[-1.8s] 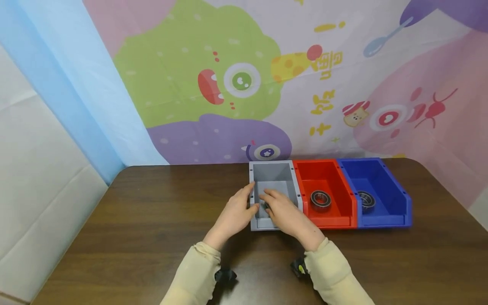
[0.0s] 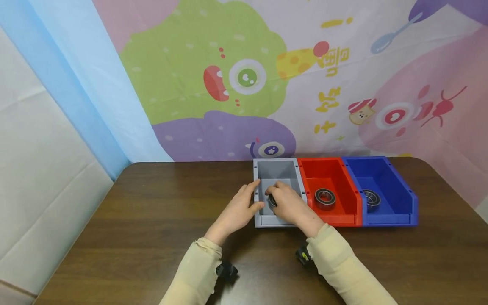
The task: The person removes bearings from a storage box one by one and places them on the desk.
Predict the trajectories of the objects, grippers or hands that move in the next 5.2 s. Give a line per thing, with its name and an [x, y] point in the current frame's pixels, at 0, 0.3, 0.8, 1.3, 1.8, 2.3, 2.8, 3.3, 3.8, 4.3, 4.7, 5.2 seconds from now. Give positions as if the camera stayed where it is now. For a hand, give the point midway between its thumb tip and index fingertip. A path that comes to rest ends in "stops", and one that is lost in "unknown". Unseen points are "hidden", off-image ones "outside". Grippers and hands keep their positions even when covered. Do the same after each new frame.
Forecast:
black and silver ball bearing: [276, 200] [276, 199] [276, 199] [278, 205] [275, 219] [270, 227] [264, 240] [259, 251] [257, 259] stops
right hand: [265, 199] [266, 198] [266, 198] [269, 203] [265, 217] [261, 226] [256, 238] [253, 249] [251, 257] stops

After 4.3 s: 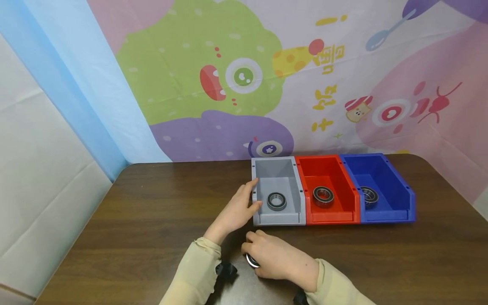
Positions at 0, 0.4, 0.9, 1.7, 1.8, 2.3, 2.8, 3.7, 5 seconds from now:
right hand: [249, 256] [249, 258] [249, 259] [249, 259] [250, 259] [250, 259] [251, 259] [264, 211] [263, 198]

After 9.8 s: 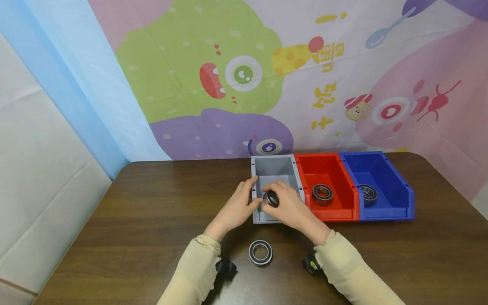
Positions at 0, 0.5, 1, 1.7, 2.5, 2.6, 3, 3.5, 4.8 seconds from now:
black and silver ball bearing: [271, 198] [274, 205] [278, 216] [284, 236] [284, 246] stops
right hand: [260, 195] [263, 201] [266, 213] [271, 236] [272, 247] [272, 248] [272, 249] [271, 250] [274, 242]

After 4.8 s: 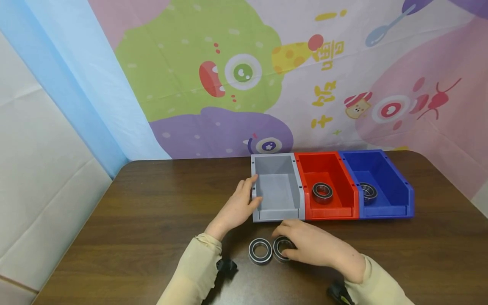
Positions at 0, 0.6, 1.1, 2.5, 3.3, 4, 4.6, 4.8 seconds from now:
right hand: [274, 240] [296, 219] [309, 190] stops

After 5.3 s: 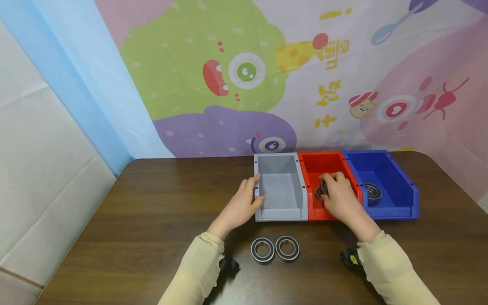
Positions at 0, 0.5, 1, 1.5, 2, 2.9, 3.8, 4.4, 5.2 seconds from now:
black and silver ball bearing: [329, 188] [330, 191] [330, 203] [323, 219] [317, 236] [315, 243] [314, 247] stops
right hand: [316, 185] [316, 188] [315, 200] [308, 218] [304, 237] [303, 243] stops

